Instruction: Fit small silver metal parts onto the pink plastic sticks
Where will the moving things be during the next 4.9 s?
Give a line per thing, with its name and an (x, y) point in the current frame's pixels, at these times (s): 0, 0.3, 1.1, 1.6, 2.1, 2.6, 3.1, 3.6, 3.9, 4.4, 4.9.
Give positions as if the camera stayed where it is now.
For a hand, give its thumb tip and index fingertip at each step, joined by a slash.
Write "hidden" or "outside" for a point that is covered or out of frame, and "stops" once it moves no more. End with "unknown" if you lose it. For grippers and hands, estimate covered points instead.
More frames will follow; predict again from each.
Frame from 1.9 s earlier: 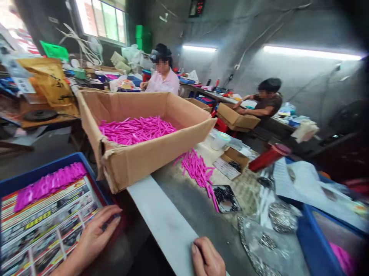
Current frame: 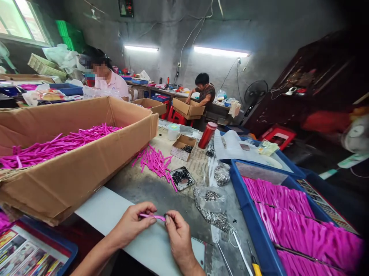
pink plastic stick: (153, 217) (160, 210) (161, 203) (162, 200) (162, 199) (161, 200) (164, 206) (163, 208) (166, 210) stops
small black clip: hidden hidden hidden hidden hidden (178, 185) (171, 204) (174, 207) stops
left hand: (156, 219)/(157, 215) (162, 210)/(161, 208) (166, 198)/(168, 194) (166, 199)/(170, 197) (166, 199)/(169, 197) (166, 202)/(168, 198) (170, 207)/(173, 204) (170, 209)/(170, 213) (171, 211)/(172, 215) (173, 213)/(175, 216) (173, 213)/(174, 218)
right hand: (167, 217)/(164, 218) (171, 216)/(167, 216) (189, 187)/(185, 188) (184, 181)/(182, 183) (183, 181)/(182, 182) (180, 186)/(181, 191) (173, 207)/(176, 210) (175, 205)/(175, 212) (175, 209)/(176, 214) stops

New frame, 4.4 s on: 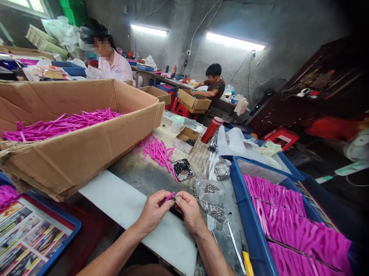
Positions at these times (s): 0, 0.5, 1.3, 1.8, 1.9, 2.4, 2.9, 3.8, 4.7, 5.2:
left hand: (174, 200)/(175, 203) (174, 200)/(174, 205) (174, 201)/(174, 205) (174, 200)/(174, 204) (174, 200)/(175, 204) (174, 201)/(174, 204) (174, 200)/(174, 205) (174, 200)/(175, 203) (170, 198)/(176, 194) (171, 202)/(174, 202)

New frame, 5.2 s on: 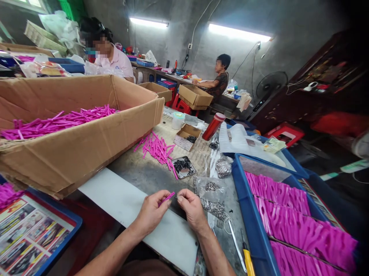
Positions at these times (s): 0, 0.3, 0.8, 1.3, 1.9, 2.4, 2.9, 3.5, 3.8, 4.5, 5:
pink plastic stick: (167, 199) (169, 198) (170, 201) (170, 201) (170, 202) (171, 200) (173, 199) (175, 194) (176, 194) (175, 196) (176, 197)
thin metal rod tool: (219, 242) (219, 242) (219, 242) (219, 242) (219, 242) (219, 242) (219, 242) (219, 242) (219, 242) (214, 224) (187, 210)
left hand: (170, 201)/(173, 200) (171, 201)/(176, 201) (172, 203)/(176, 208) (171, 203)/(174, 210) (170, 203)/(174, 211) (172, 201)/(175, 208) (174, 199)/(173, 211) (178, 198)/(177, 204) (178, 198)/(178, 201) (177, 199)/(179, 199) (178, 201)/(181, 194)
right hand: (178, 197)/(179, 201) (179, 198)/(180, 202) (178, 199)/(179, 205) (178, 200)/(179, 207) (177, 199)/(179, 206) (183, 196)/(183, 200) (193, 194)/(191, 197) (231, 203)/(227, 202) (226, 224)/(222, 227) (214, 229)/(216, 238) (190, 217)/(191, 223)

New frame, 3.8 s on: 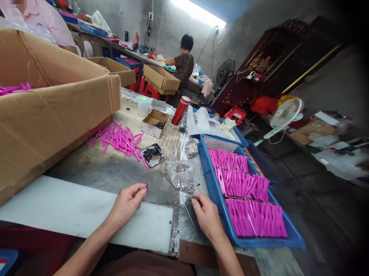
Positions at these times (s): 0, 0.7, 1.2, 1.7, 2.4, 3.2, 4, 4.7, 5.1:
thin metal rod tool: (191, 218) (184, 204) (157, 200) (152, 201) (152, 201) (152, 200) (152, 200) (181, 203) (188, 206)
left hand: (147, 190)/(148, 193) (146, 192)/(149, 191) (147, 194)/(151, 185) (148, 195)/(152, 186) (146, 195)/(150, 185) (146, 196)/(151, 186) (146, 195)/(151, 187) stops
right hand: (194, 199)/(191, 203) (184, 207)/(186, 215) (161, 205)/(162, 211) (157, 205)/(155, 209) (157, 204)/(154, 208) (157, 204)/(153, 207) (157, 204)/(154, 208) (184, 205)/(183, 210) (192, 210)/(191, 213)

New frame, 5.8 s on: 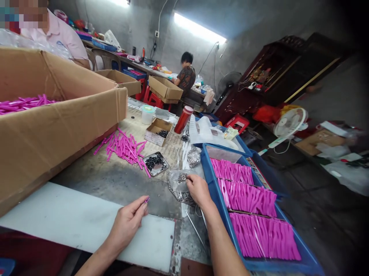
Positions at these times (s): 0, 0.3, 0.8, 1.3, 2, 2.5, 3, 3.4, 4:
small silver metal part: hidden hidden hidden (181, 182) (171, 203) (169, 203) (167, 203) (165, 203) (159, 202)
right hand: (189, 179)/(185, 180) (184, 179)/(181, 181) (184, 178)/(181, 179) (182, 184)/(180, 189) (174, 203)/(170, 205) (171, 205)/(169, 207) (173, 204)/(170, 208) (165, 206)/(164, 209) (158, 203)/(158, 204)

